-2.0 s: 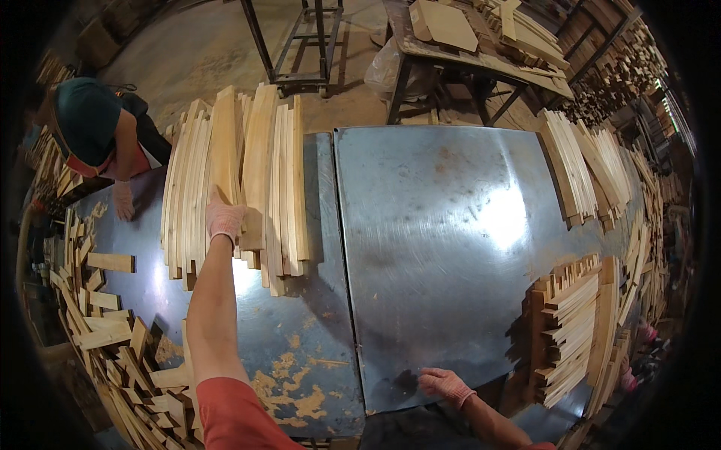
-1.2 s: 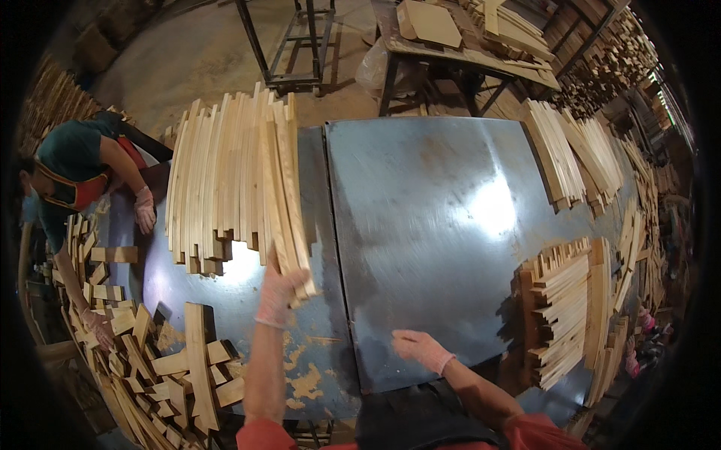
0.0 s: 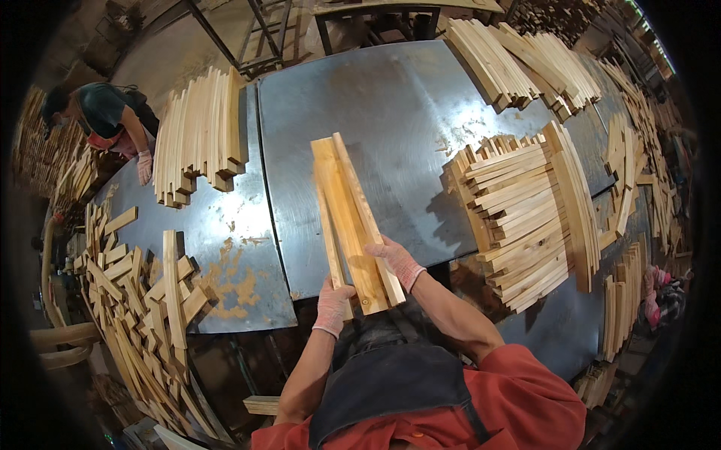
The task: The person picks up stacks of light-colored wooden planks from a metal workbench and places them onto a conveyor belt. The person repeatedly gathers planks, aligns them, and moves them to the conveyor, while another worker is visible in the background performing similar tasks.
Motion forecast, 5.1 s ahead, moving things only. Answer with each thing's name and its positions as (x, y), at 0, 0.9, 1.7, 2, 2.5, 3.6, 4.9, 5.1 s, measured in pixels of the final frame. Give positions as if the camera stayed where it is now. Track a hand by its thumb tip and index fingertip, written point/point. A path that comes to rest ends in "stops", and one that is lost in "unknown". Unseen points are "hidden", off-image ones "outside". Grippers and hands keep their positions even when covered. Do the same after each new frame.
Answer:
small bundle of three wooden planks: (355, 225) (365, 240) (317, 269) (230, 322) (273, 382) (281, 398) stops
left hand: (352, 290)/(344, 271) (372, 288)/(357, 269) (361, 325)/(329, 301) (312, 371)/(278, 363) (350, 413)/(353, 413) (356, 409)/(364, 406) (188, 228)/(176, 229) (177, 218)/(173, 218)
right hand: (368, 244)/(362, 235) (388, 267)/(378, 262) (334, 299)/(334, 288) (275, 371)/(270, 348) (292, 386)/(288, 371) (329, 367)/(326, 362) (260, 181)/(268, 172) (243, 167)/(256, 153)

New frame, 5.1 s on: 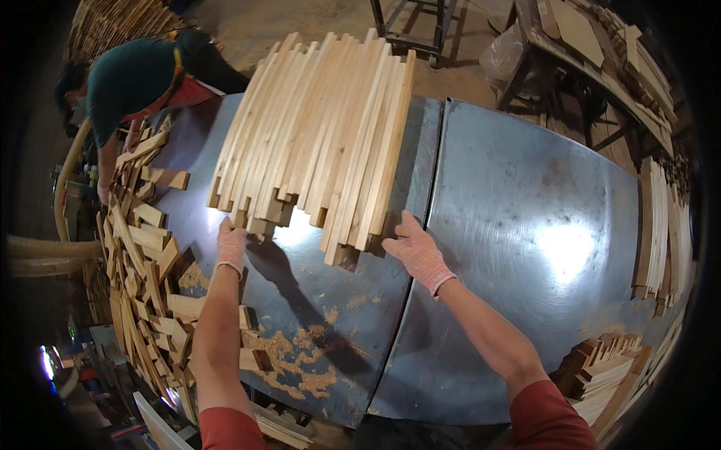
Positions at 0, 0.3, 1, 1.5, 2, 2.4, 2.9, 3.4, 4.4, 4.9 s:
wide stack of light wooden planks: (329, 142) (335, 145) (366, 180) (398, 327) (403, 346) (407, 365) (426, 396) (353, 436) outside outside
left hand: (241, 234)/(235, 226) (245, 235)/(243, 232) (304, 288)/(299, 263) (342, 425)/(330, 400) (331, 367)/(319, 349) (343, 392)/(336, 370) (376, 423)/(375, 408) outside outside outside
right hand: (382, 246)/(402, 217) (383, 209)/(410, 183) (433, 219)/(447, 198) (457, 389)/(474, 361) (485, 365)/(498, 349) (475, 377)/(489, 351) (486, 408)/(484, 390) (428, 442)/(424, 418) outside outside

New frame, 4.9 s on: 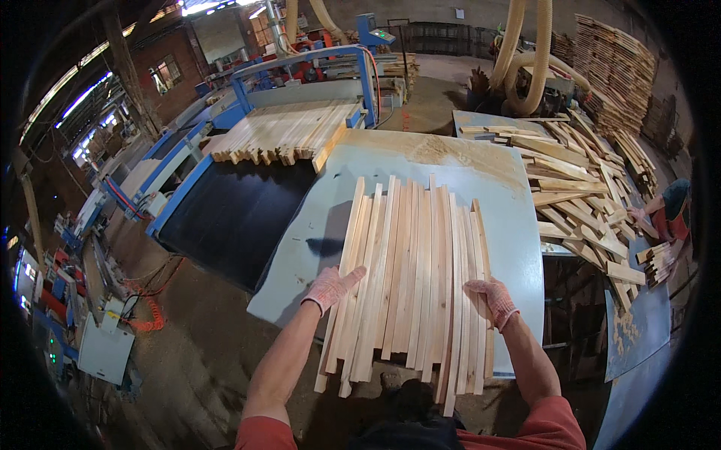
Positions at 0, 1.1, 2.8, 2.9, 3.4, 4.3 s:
wide stack of light wooden planks: (409, 277) (367, 237) (367, 243) stops
left hand: (365, 272)/(336, 267) (321, 257)/(319, 233) (273, 260)/(280, 251) (265, 258)/(271, 250) (237, 245)/(245, 242) (234, 238)/(244, 238)
right hand: (471, 285)/(472, 281) (429, 246)/(452, 258) (385, 402)/(379, 405) (382, 400)/(380, 403) (346, 373)/(349, 376) (328, 347)/(333, 347)

